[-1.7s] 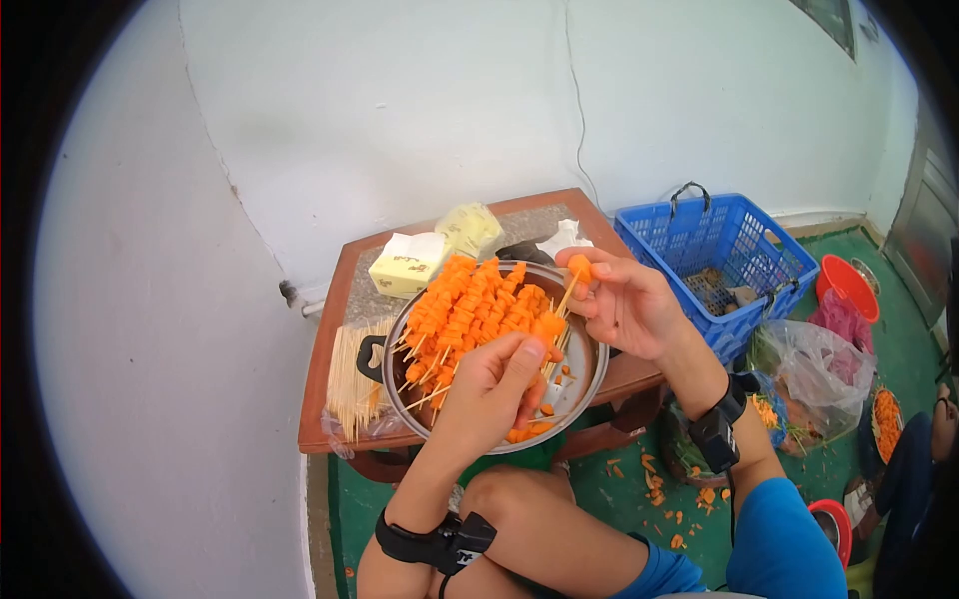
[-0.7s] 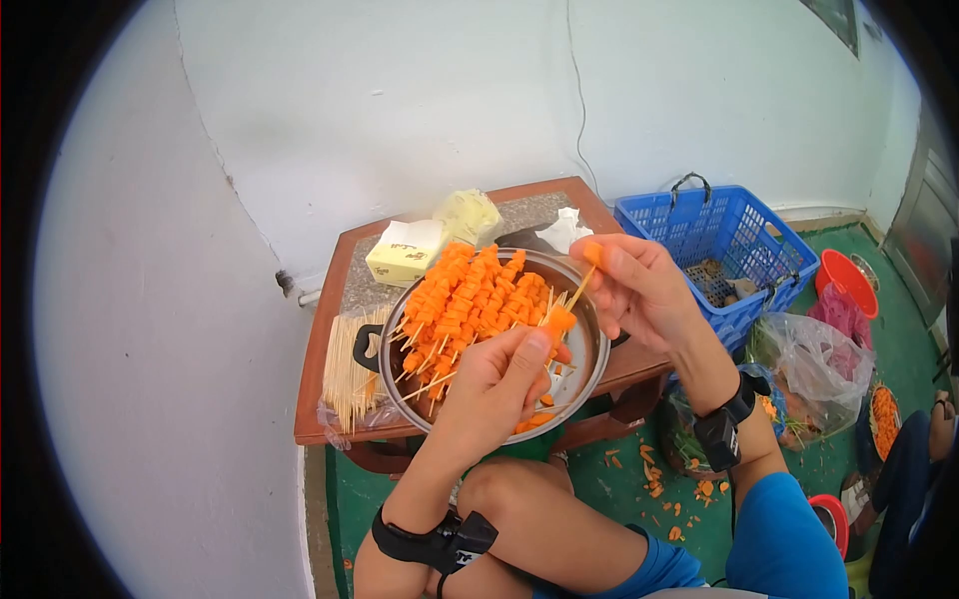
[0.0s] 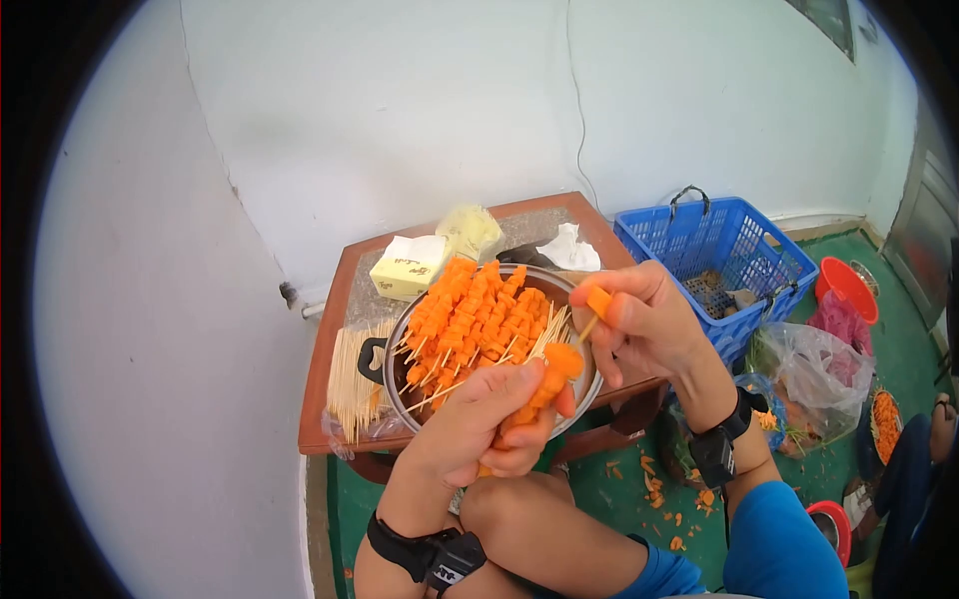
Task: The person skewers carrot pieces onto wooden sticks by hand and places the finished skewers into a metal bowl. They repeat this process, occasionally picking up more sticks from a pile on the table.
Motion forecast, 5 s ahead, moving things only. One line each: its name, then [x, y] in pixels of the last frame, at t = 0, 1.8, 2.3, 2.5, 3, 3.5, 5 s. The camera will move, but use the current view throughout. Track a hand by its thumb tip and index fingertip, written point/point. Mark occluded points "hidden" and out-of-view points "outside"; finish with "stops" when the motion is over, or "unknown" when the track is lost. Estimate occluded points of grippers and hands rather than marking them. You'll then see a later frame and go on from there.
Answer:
wooden skewer loaded with carrot pieces: [542, 389] [454, 301] [453, 332] [462, 338] [467, 348] [501, 326] [526, 353]
carrot piece: [601, 301] [453, 276] [446, 279] [456, 284] [467, 283] [509, 299] [547, 331]
left hand: [537, 367]/[558, 416] [455, 308]/[478, 308] [431, 305]/[470, 305] [437, 303]/[473, 303] [440, 305]/[488, 302] [487, 326]/[512, 320] [543, 357]/[534, 353]
right hand: [608, 295]/[564, 291] [545, 412]/[550, 402] [550, 401]/[542, 396] [550, 392]/[544, 384] [547, 394]/[553, 378] [548, 357]/[543, 340] [605, 275]/[573, 284]

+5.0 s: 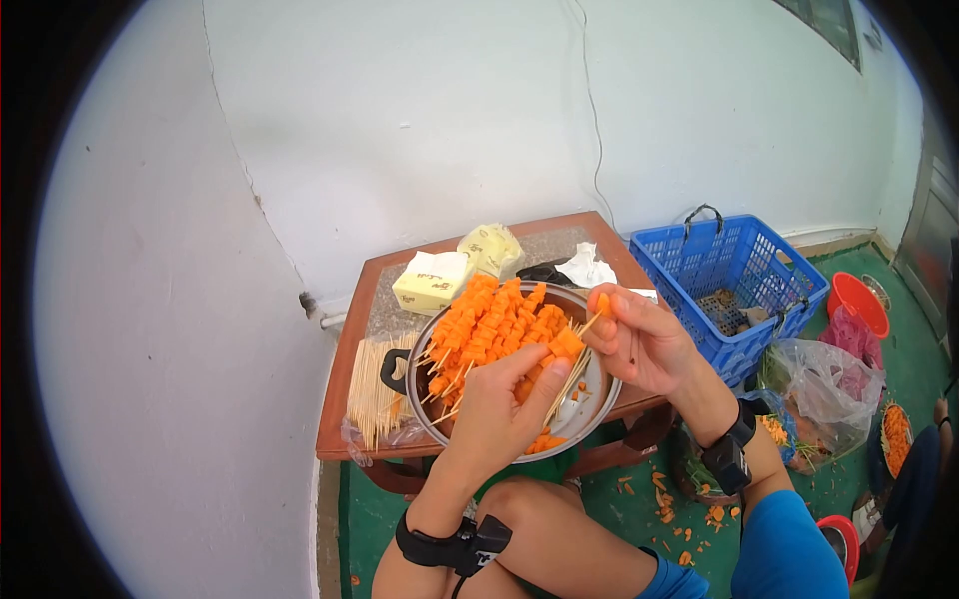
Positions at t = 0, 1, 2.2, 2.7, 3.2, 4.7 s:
wooden skewer loaded with carrot pieces: [548, 364] [562, 413] [507, 349] [485, 330] [489, 334] [565, 383]
carrot piece: [568, 343] [588, 381] hidden hidden hidden hidden
carrot piece: [604, 304] [618, 347] [533, 311] [496, 292] [504, 298] [586, 353]
carrot piece: hidden hidden hidden hidden [548, 374] [601, 330]
left hand: [565, 367]/[555, 364] [576, 382]/[585, 398] [526, 347]/[523, 351] [490, 327]/[508, 336] [507, 333]/[510, 341] [560, 364]/[569, 400]
right hand: [622, 292]/[593, 300] [626, 346]/[612, 331] [562, 324]/[546, 319] [546, 409]/[559, 393] [553, 375]/[553, 370] [611, 324]/[590, 322]

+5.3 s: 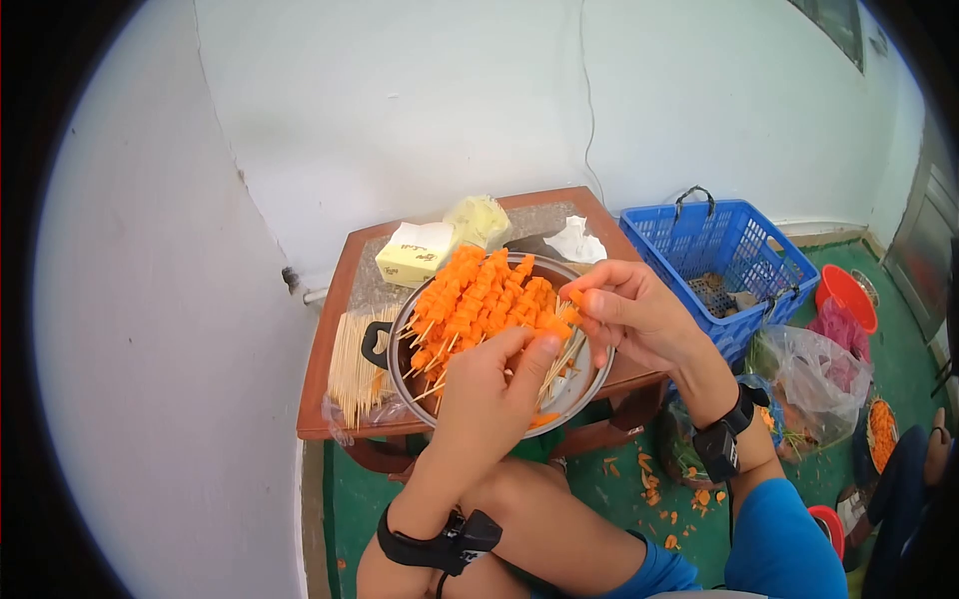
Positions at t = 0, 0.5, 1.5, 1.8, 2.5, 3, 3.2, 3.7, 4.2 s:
wooden skewer loaded with carrot pieces: [539, 338] [511, 322] [491, 293] [517, 311] [524, 313] stops
carrot piece: [578, 298] [540, 290] [508, 264] [539, 282] [549, 289] [547, 287] [548, 288] stops
left hand: [555, 340]/[543, 360] [519, 320]/[506, 340] [493, 302]/[507, 325] [521, 316]/[526, 337] [527, 319]/[529, 341] [525, 318]/[529, 342] [527, 318]/[531, 342] [533, 326]/[536, 344] [534, 324]/[537, 348]
right hand: [592, 296]/[568, 295] [556, 283]/[539, 288] [574, 358]/[571, 352] [558, 278]/[552, 277] [581, 257]/[556, 247] [577, 273]/[546, 263] [580, 265]/[555, 254] [583, 271]/[557, 258] [591, 266]/[565, 261]

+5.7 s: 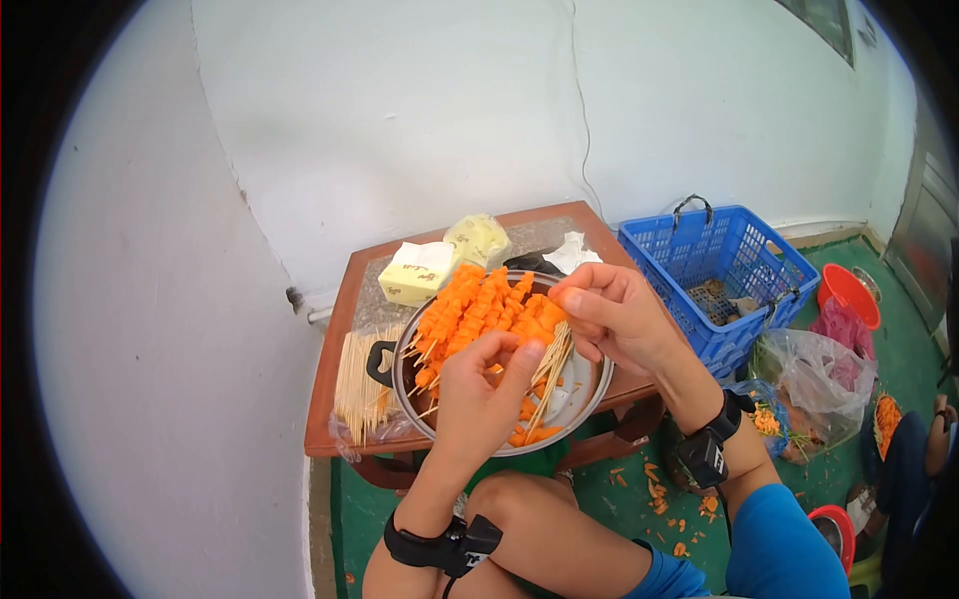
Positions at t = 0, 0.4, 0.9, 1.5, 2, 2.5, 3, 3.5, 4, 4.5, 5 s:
wooden skewer loaded with carrot pieces: [530, 332] [517, 327] [516, 329] [439, 297] [457, 295] [444, 305] stops
wooden skewer stick: hidden hidden hidden hidden hidden hidden hidden [435, 287] [454, 261] [443, 228] [465, 285]
left hand: [535, 347]/[532, 360] [526, 340]/[514, 347] [527, 342]/[519, 357] [433, 296]/[431, 298] [462, 296]/[441, 290] [480, 270]/[458, 261] [511, 284]/[511, 292] [419, 265]/[436, 263] [468, 272]/[486, 263] [441, 280]/[457, 269] [459, 306]/[476, 297]
right hand: [569, 293]/[556, 298] [560, 288]/[544, 294] [554, 295]/[549, 302] [548, 344]/[544, 337] [567, 382]/[571, 380] [557, 368]/[546, 356] [568, 372]/[563, 369] [597, 351]/[586, 353] [529, 349]/[539, 351] [541, 353]/[549, 342] [547, 346]/[546, 334]

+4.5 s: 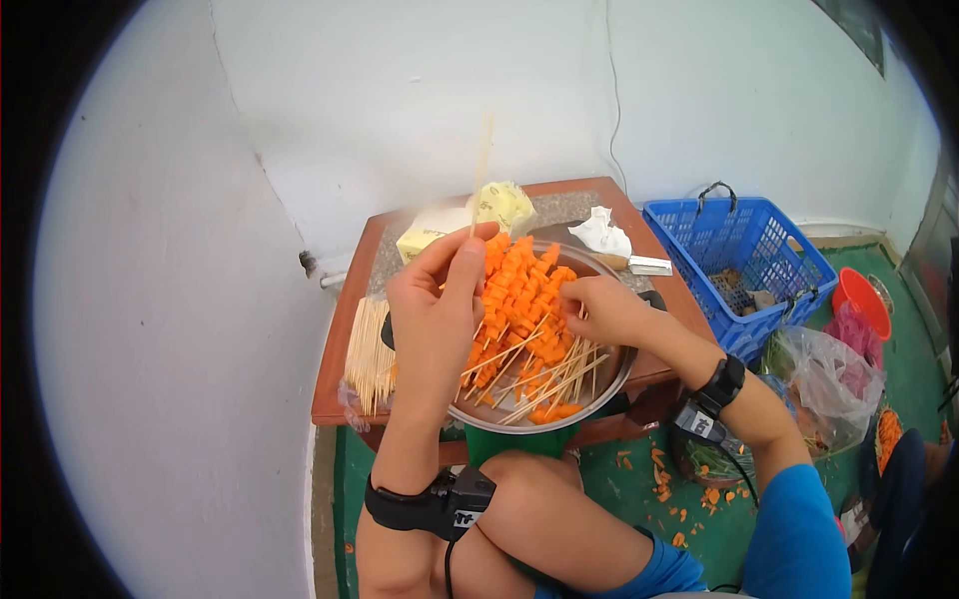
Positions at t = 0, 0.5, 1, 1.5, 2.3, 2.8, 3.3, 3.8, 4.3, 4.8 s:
wooden skewer stick: [479, 187] [500, 249] [571, 257] [592, 284] [596, 286] [596, 290] [623, 301] [618, 317] [614, 310] [587, 297]
carrot piece: hidden [568, 308] [601, 268] [634, 245] [649, 246] [647, 250] [670, 252] [662, 265] [653, 257] [639, 252]
left hand: [475, 242]/[492, 232] [494, 271]/[510, 263] [541, 291]/[546, 294] [551, 316]/[554, 322] [559, 317]/[560, 325] [558, 321]/[557, 322] [595, 335]/[603, 347] [578, 338]/[599, 357] [581, 333]/[596, 345] [573, 313]/[566, 308]
right hand: [565, 328]/[574, 317] [572, 320]/[572, 309] [623, 267]/[587, 262] [655, 230]/[618, 240] [666, 227]/[630, 239] [662, 241]/[634, 251] [681, 251]/[653, 251] [675, 253]/[646, 260] [673, 248]/[643, 258] [650, 249]/[631, 255]

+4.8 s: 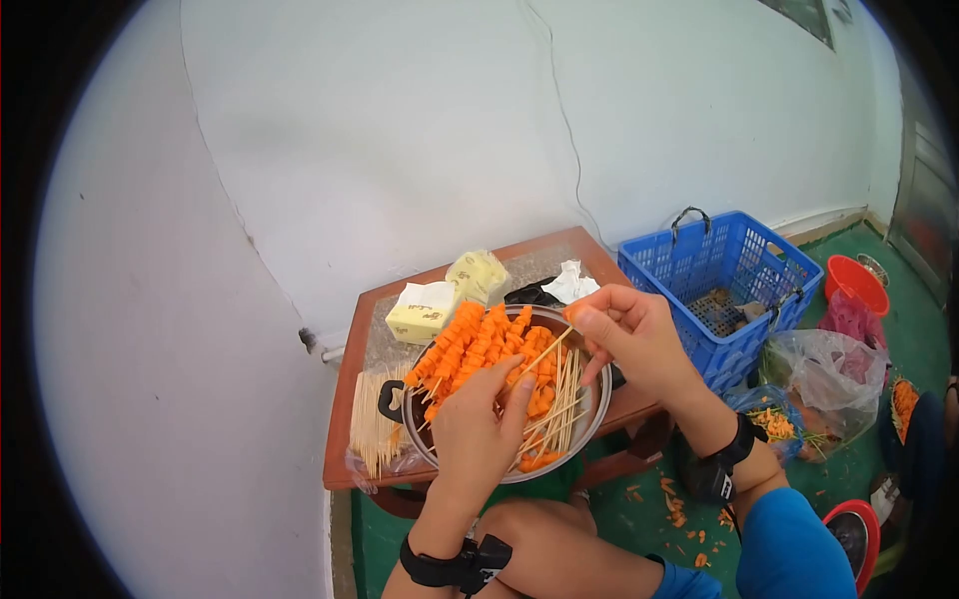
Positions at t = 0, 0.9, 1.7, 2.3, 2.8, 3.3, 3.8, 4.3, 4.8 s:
wooden skewer stick: [538, 359] [559, 392] [546, 356] [565, 341] [580, 332] [573, 326] [582, 327] [550, 323] [459, 297]
carrot piece: [575, 314] [579, 349] [560, 328] [594, 297] [565, 340] [538, 362] [535, 357] [506, 368] [444, 350]
left hand: [526, 376]/[522, 371] [534, 401]/[544, 430] [518, 383]/[530, 393] [524, 383]/[542, 402] [522, 377]/[543, 405] [515, 372]/[537, 393] [515, 380]/[536, 402] [493, 374]/[511, 396] [454, 355]/[473, 361]
right hand: [583, 311]/[571, 318] [585, 349]/[571, 352] [573, 327]/[558, 337] [607, 296]/[585, 301] [573, 340]/[552, 341] [547, 358]/[530, 363] [542, 353]/[527, 351] [553, 320]/[536, 333] [524, 397]/[538, 388]

